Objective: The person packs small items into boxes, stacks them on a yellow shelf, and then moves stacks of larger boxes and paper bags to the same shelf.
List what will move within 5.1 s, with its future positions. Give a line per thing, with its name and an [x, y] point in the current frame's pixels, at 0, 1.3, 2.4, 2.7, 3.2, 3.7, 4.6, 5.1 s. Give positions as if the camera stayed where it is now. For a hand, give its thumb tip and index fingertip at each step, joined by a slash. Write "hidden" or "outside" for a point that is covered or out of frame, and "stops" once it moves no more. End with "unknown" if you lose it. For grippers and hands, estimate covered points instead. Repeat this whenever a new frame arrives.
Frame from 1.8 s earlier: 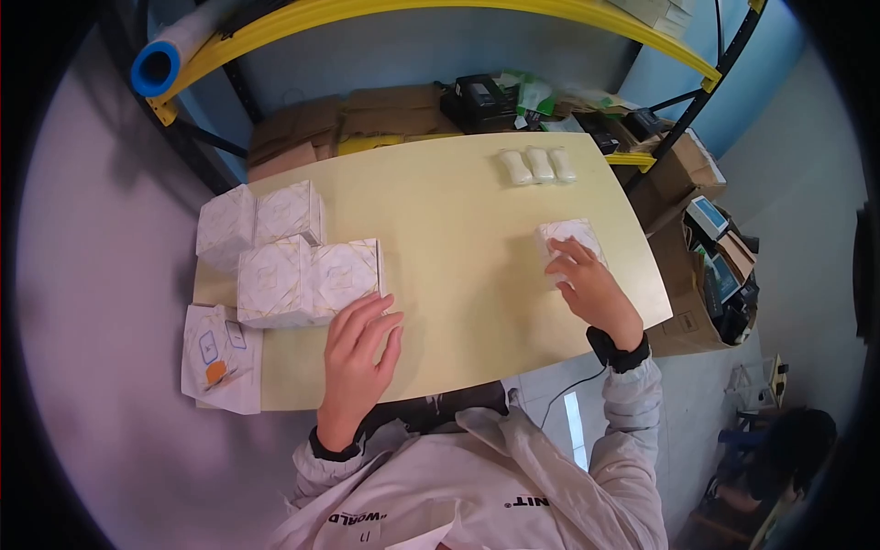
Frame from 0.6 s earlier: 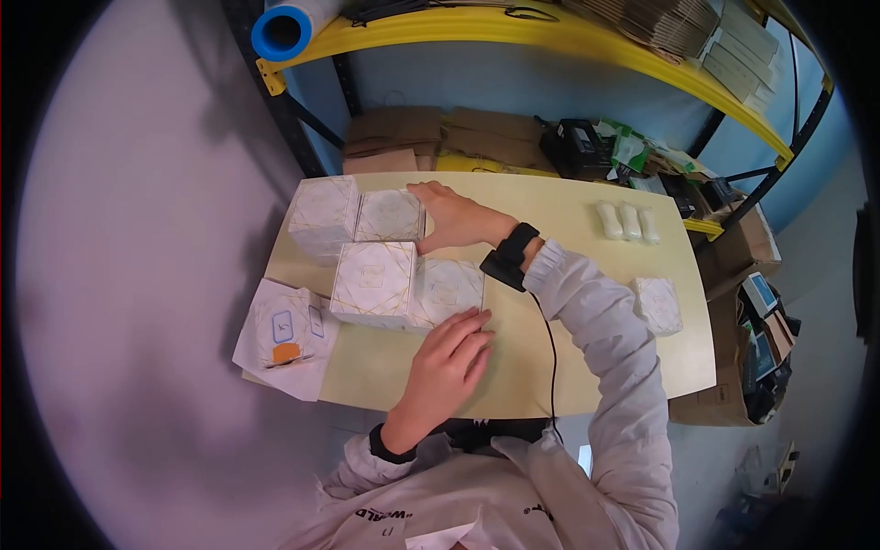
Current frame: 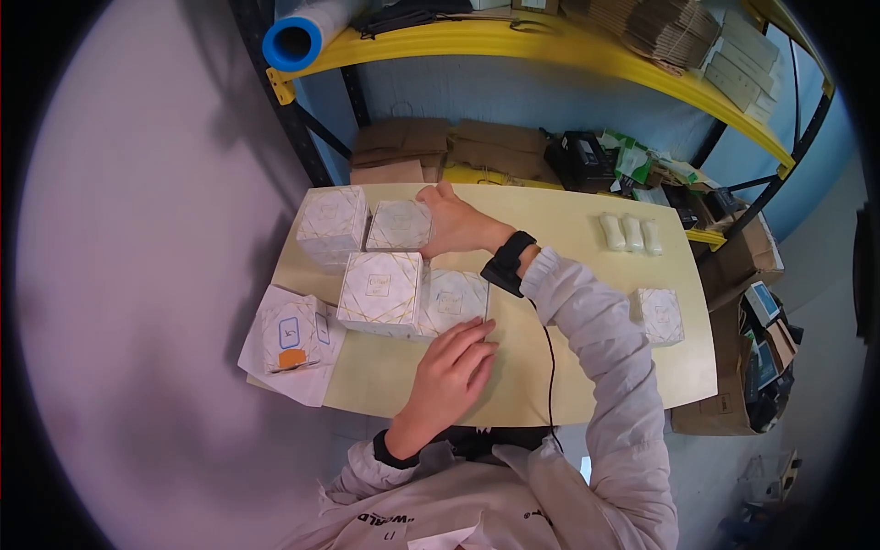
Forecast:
white marble-patterned gift box: [399, 225] [572, 336] [577, 341] [576, 343] [575, 347] [577, 345] [576, 341] [569, 337]
left hand: [488, 359]/[493, 349] [522, 366]/[543, 342] [534, 370]/[552, 336] [534, 375]/[552, 336] [536, 381]/[552, 341] [542, 372]/[553, 350] [542, 278]/[545, 275] [535, 291]/[545, 275]
right hand: [422, 258]/[421, 200] [573, 368]/[586, 320] [574, 377]/[582, 336] [574, 379]/[581, 337] [575, 386]/[580, 341] [576, 373]/[588, 333] stops

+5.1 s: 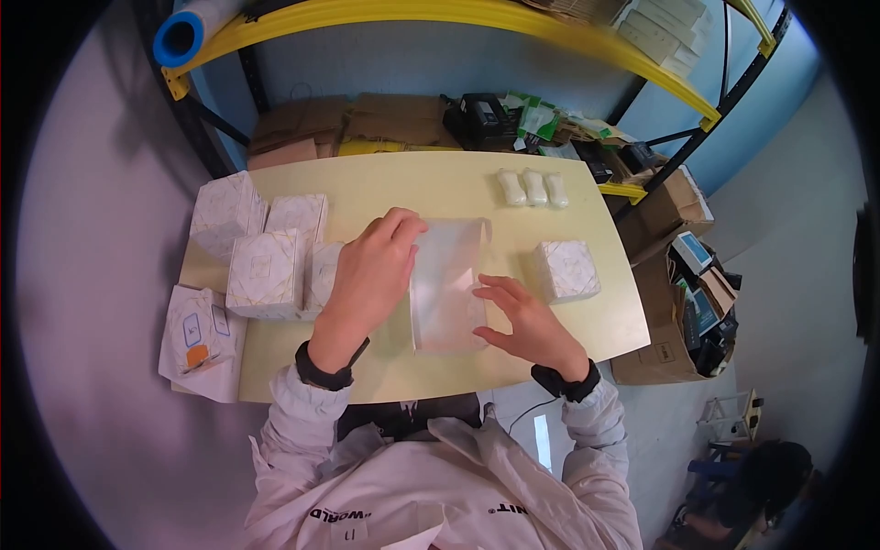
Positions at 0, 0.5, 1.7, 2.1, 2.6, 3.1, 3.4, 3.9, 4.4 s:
small white wrapped packet: [512, 188] [512, 188] [503, 184] [506, 203] [536, 251] [451, 306] [444, 299] [442, 306] [444, 314]
left hand: [413, 251]/[420, 233] [407, 246]/[420, 225] [401, 246]/[408, 232] [404, 250]/[412, 234] [406, 252]/[410, 236] [407, 255]/[413, 235] [411, 260]/[415, 241] [414, 262]/[420, 241] [418, 271]/[421, 254]
right hand: [480, 333]/[479, 294] [504, 297]/[505, 273] [497, 198]/[517, 190] [504, 218]/[523, 210] [540, 268]/[557, 246] [457, 321]/[469, 291] [446, 314]/[460, 289] [441, 321]/[454, 288] [484, 291]/[503, 262]

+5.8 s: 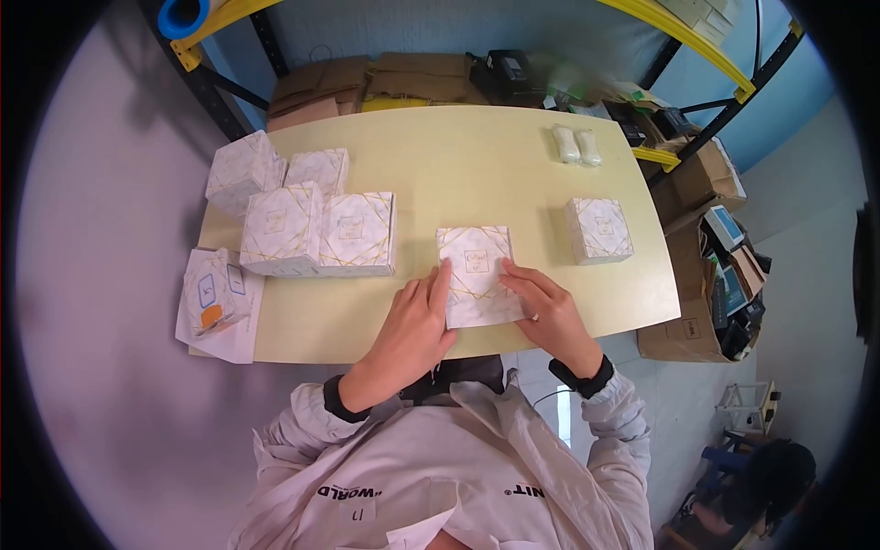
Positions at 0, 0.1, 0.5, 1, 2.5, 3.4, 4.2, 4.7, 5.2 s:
white marble-patterned gift box: [477, 271] [478, 268] [481, 264] [479, 256] [480, 246] [481, 250] [485, 260] [606, 220] [610, 224]
left hand: [449, 330]/[447, 261] [453, 327]/[445, 257] [450, 296]/[443, 245] [458, 282]/[438, 233] [453, 261]/[433, 210] [459, 254]/[438, 218] [448, 263]/[451, 232] [497, 307]/[508, 271] [491, 347]/[501, 322]
right hand: [522, 313]/[504, 280] [520, 311]/[505, 278] [519, 276]/[515, 253] [522, 255]/[515, 232] [527, 238]/[517, 227] [517, 252]/[514, 227] [516, 290]/[509, 252] [631, 257]/[628, 231] [628, 274]/[633, 225]

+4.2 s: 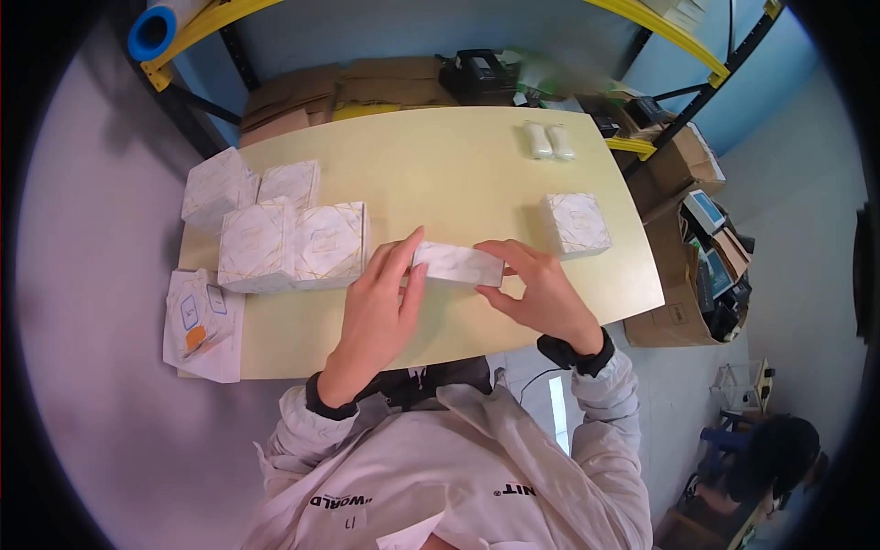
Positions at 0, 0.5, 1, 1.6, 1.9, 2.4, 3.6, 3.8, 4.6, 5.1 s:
white marble-patterned gift box: [458, 264] [580, 215] stops
white marble-patterned gift box: [289, 184] [289, 184] [289, 184] [289, 184] [289, 184] [289, 184] [281, 183] [304, 177] [422, 204] [432, 216]
left hand: [420, 269]/[421, 238] [473, 310]/[482, 273] [471, 350]/[479, 324] [476, 350]/[484, 324] [469, 352]/[477, 326] [446, 349]/[450, 324] [394, 342]/[398, 321] [391, 339]/[393, 319] [395, 324]/[395, 292] [417, 321]/[418, 283]
right hand: [492, 291]/[482, 254] [607, 249]/[602, 224] [606, 266]/[608, 218] [603, 254]/[603, 220] [578, 260]/[577, 222] [509, 241]/[509, 196] [313, 193]/[302, 189] [331, 186]/[326, 179] [445, 256]/[443, 214] [444, 254]/[454, 199]

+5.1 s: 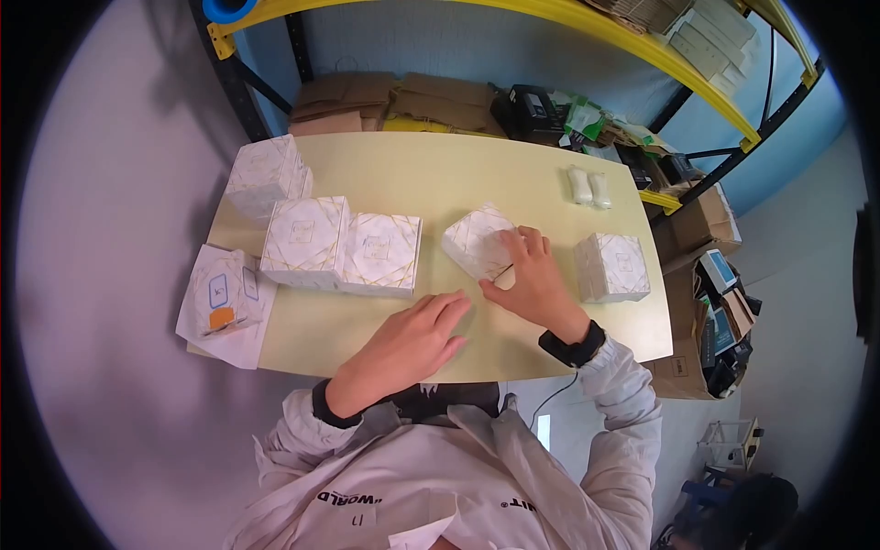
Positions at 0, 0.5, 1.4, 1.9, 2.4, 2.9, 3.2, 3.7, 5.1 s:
white marble-patterned gift box: [483, 243] [495, 296] [501, 299] [503, 305] [500, 306] [493, 293] [495, 288] [495, 269] [489, 275]
small white wrapped packet: [580, 186] [580, 186] [580, 186] [580, 186] [580, 186] [580, 186] [580, 186] [580, 186] [596, 174]
left hand: [460, 341]/[467, 305] [466, 315]/[483, 270] [482, 324]/[486, 284] [483, 314]/[490, 299] [482, 305]/[492, 284] [476, 253]/[477, 240] [474, 242]/[472, 232] [460, 229]/[460, 220] [462, 235]/[461, 219]
right hand: [488, 282]/[505, 231] [521, 300]/[512, 279] [521, 322]/[519, 271] [510, 335]/[519, 274] [508, 334]/[522, 262] [539, 318]/[543, 269] [580, 232]/[581, 219] [585, 175]/[597, 177] [596, 188]/[617, 188]

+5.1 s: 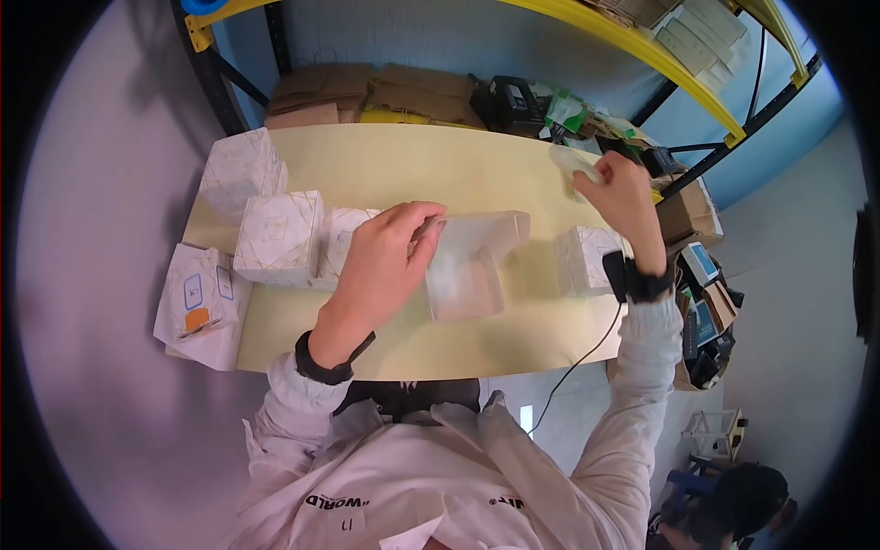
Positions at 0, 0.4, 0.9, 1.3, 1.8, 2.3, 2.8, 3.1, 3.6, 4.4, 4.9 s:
white marble-patterned gift box: [466, 271] [468, 275] [471, 280] [470, 280] [470, 283] [472, 280] [470, 284] [468, 289] [470, 283] [471, 283] [472, 275]
small white wrapped packet: [577, 166] [544, 295] [467, 282] [464, 278] [465, 285] [465, 285] hidden hidden hidden hidden hidden
left hand: [438, 230]/[437, 213] [439, 232]/[440, 217] [442, 243]/[441, 232] [440, 245]/[441, 235] [437, 259]/[443, 242] [438, 257]/[437, 235] [426, 313]/[443, 281] [425, 343]/[443, 299] [438, 335]/[444, 287] [445, 292]/[443, 242] [448, 283]/[434, 229]
right hand: [577, 181]/[599, 181] [542, 315]/[563, 290] [464, 299]/[487, 286] [453, 294]/[482, 287] [479, 288]/[501, 292] [517, 274]/[524, 256] [516, 305]/[512, 267] [513, 329]/[501, 286] [499, 327]/[501, 296] [515, 282]/[513, 272] [519, 266]/[513, 272]

